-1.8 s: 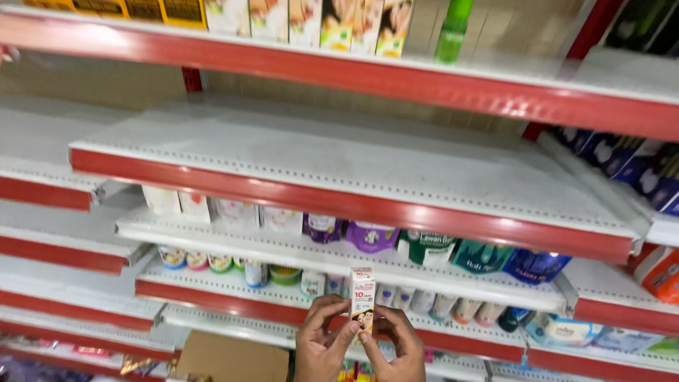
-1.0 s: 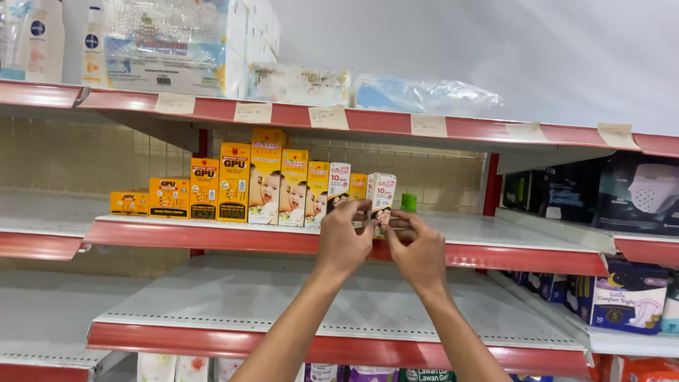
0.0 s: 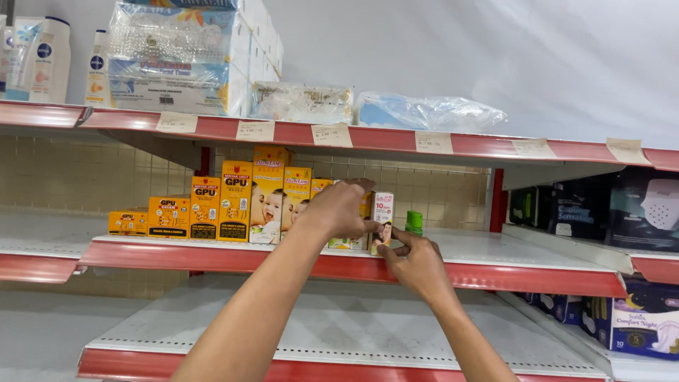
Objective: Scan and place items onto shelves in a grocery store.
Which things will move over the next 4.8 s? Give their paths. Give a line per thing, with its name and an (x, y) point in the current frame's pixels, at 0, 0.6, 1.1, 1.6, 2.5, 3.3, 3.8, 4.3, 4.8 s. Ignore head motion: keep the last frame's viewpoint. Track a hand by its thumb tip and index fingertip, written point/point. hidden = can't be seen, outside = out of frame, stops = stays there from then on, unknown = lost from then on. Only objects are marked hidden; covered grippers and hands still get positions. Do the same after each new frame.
left hand: (378, 231)/(370, 186) (375, 227)/(373, 192) (372, 230)/(374, 195) (372, 218)/(363, 170) outside outside outside outside outside
right hand: (379, 246)/(385, 228) (377, 247)/(386, 238) (376, 246)/(385, 237) (385, 240)/(402, 225) outside outside outside outside outside

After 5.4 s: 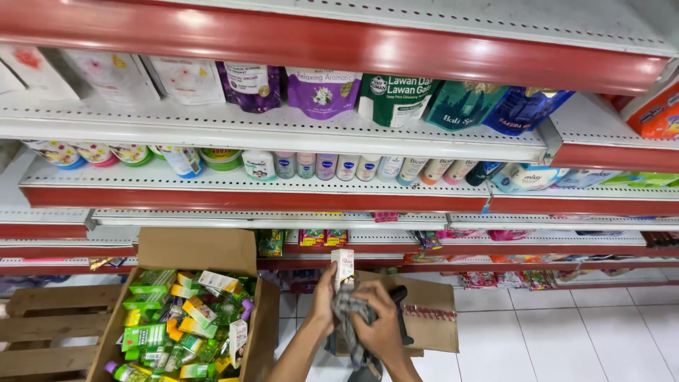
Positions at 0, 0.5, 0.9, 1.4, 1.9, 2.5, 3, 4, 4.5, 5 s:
small white and yellow baby product box: (343, 274) (331, 263) (338, 261) (343, 259) (342, 258) (341, 259) (334, 255) (338, 258) (343, 261) (356, 267)
grey checked cloth: (356, 322) (343, 307) (344, 286) (346, 294) (350, 295) (346, 290) (345, 285) (348, 291) (351, 295) (379, 282)
left hand: (333, 269)/(346, 268) (320, 257)/(344, 267) (329, 258)/(340, 253) (327, 252)/(354, 261) (340, 264)/(356, 254) (327, 251)/(352, 261) (311, 245)/(350, 264) (325, 251)/(349, 260) (327, 251)/(352, 259) (365, 280)/(363, 252)
right hand: (353, 312)/(352, 296) (340, 299)/(336, 283) (345, 278)/(347, 265) (345, 287)/(343, 276) (347, 286)/(346, 272) (345, 292)/(345, 278) (338, 296)/(336, 283) (341, 296)/(339, 283) (349, 299)/(345, 283) (369, 259)/(366, 249)

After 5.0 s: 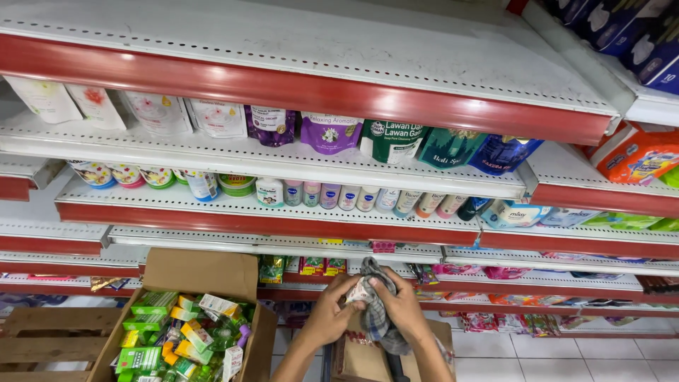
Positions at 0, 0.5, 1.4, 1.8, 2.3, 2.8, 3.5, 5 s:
small white and yellow baby product box: (358, 293) (355, 296) (337, 300) (334, 301) (339, 313) (352, 340) (340, 336) (324, 299)
grey checked cloth: (380, 310) (367, 323) (357, 342) (355, 329) (363, 344) (417, 343) (424, 329) (424, 329)
black handheld barcode scanner: (395, 366) (395, 366) (395, 366) (395, 366) (395, 366) (395, 366) (381, 303) (345, 331)
left hand: (367, 306)/(365, 279) (363, 312)/(358, 287) (329, 280)/(335, 281) (326, 282)/(333, 282) (331, 292)/(334, 290) (347, 326)/(353, 327) (332, 323)/(332, 323) (320, 281)/(322, 286)
right hand: (370, 286)/(368, 277) (373, 291)/(371, 288) (353, 314)/(357, 300) (348, 311)/(352, 301) (364, 319)/(367, 312) (412, 310)/(431, 306) (365, 344)/(381, 326) (353, 367)/(359, 352)

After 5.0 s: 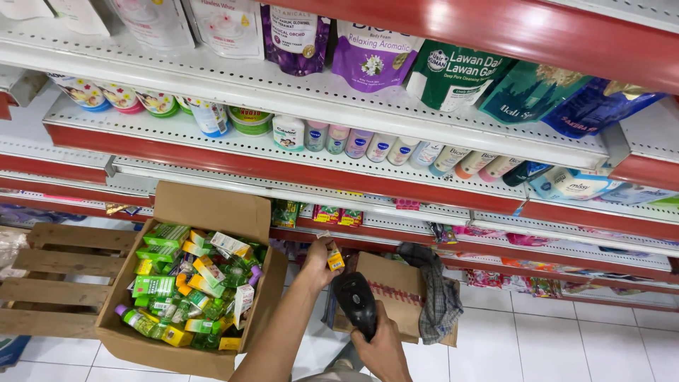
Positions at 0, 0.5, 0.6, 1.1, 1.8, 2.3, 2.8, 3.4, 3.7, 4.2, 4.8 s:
small white and yellow baby product box: (333, 256) (335, 256) (333, 255) (347, 271) (359, 263) (328, 177) outside outside outside outside outside
black handheld barcode scanner: (356, 302) (358, 300) (359, 298) (390, 282) (403, 265) stops
left hand: (331, 237)/(333, 243) (331, 237)/(336, 242) (329, 238)/(335, 242) (336, 266)/(347, 269) (359, 266)/(354, 256) (316, 193)/(317, 164) outside outside unknown
right hand: (359, 330)/(366, 316) (357, 328)/(365, 314) (358, 326)/(366, 312) (379, 302)/(396, 287) (379, 275)/(379, 269) (325, 208)/(335, 193) outside outside outside outside outside

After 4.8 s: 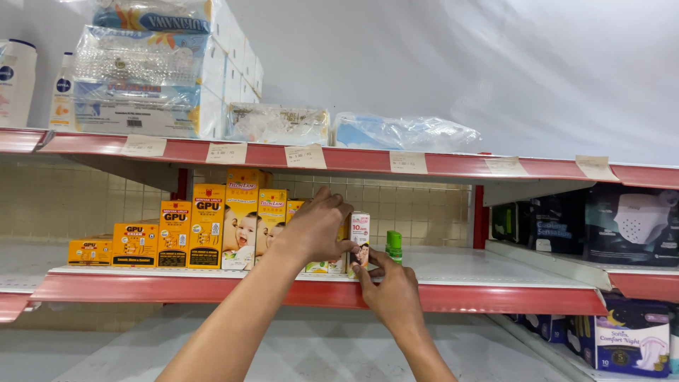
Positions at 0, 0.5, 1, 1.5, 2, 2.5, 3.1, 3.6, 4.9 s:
left hand: (351, 251)/(349, 209) (352, 247)/(347, 218) (351, 250)/(348, 227) (335, 294)/(326, 258) outside outside outside outside outside
right hand: (356, 267)/(365, 253) (355, 264)/(362, 257) (356, 266)/(363, 261) (391, 278)/(403, 259) outside outside outside outside outside

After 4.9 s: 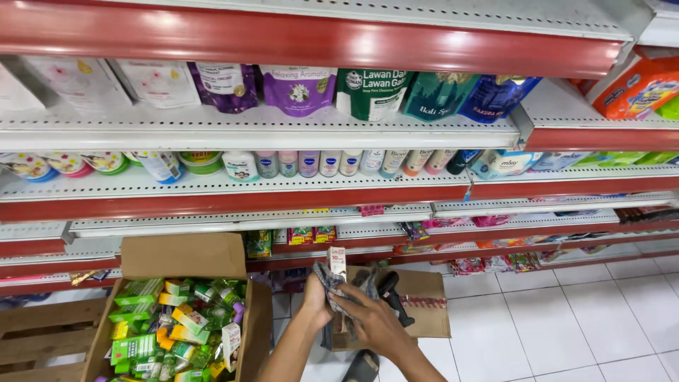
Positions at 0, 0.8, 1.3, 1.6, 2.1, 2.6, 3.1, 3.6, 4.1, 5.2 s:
small white and yellow baby product box: (337, 271) (329, 281) (327, 281) (321, 277) (327, 278) (329, 281) (328, 281) (325, 284) (325, 287) (315, 291)
grey checked cloth: (352, 294) (340, 295) (340, 303) (339, 296) (343, 301) (336, 303) (335, 302) (333, 307) (331, 305) (324, 307)
left hand: (327, 264)/(341, 266) (320, 261)/(333, 262) (319, 258)/(336, 263) (313, 252)/(333, 261) (314, 257)/(330, 253) (316, 258)/(327, 244) (315, 254)/(324, 240) (317, 251)/(330, 258) (314, 256)/(327, 247) (311, 254)/(332, 256)
right hand: (360, 319)/(334, 289) (348, 285)/(328, 255) (343, 290)/(325, 256) (355, 304)/(325, 276) (358, 295)/(332, 262) (352, 293)/(328, 260) (349, 290)/(324, 253) (352, 298)/(325, 270) (339, 295)/(323, 257) (336, 296)/(316, 265)

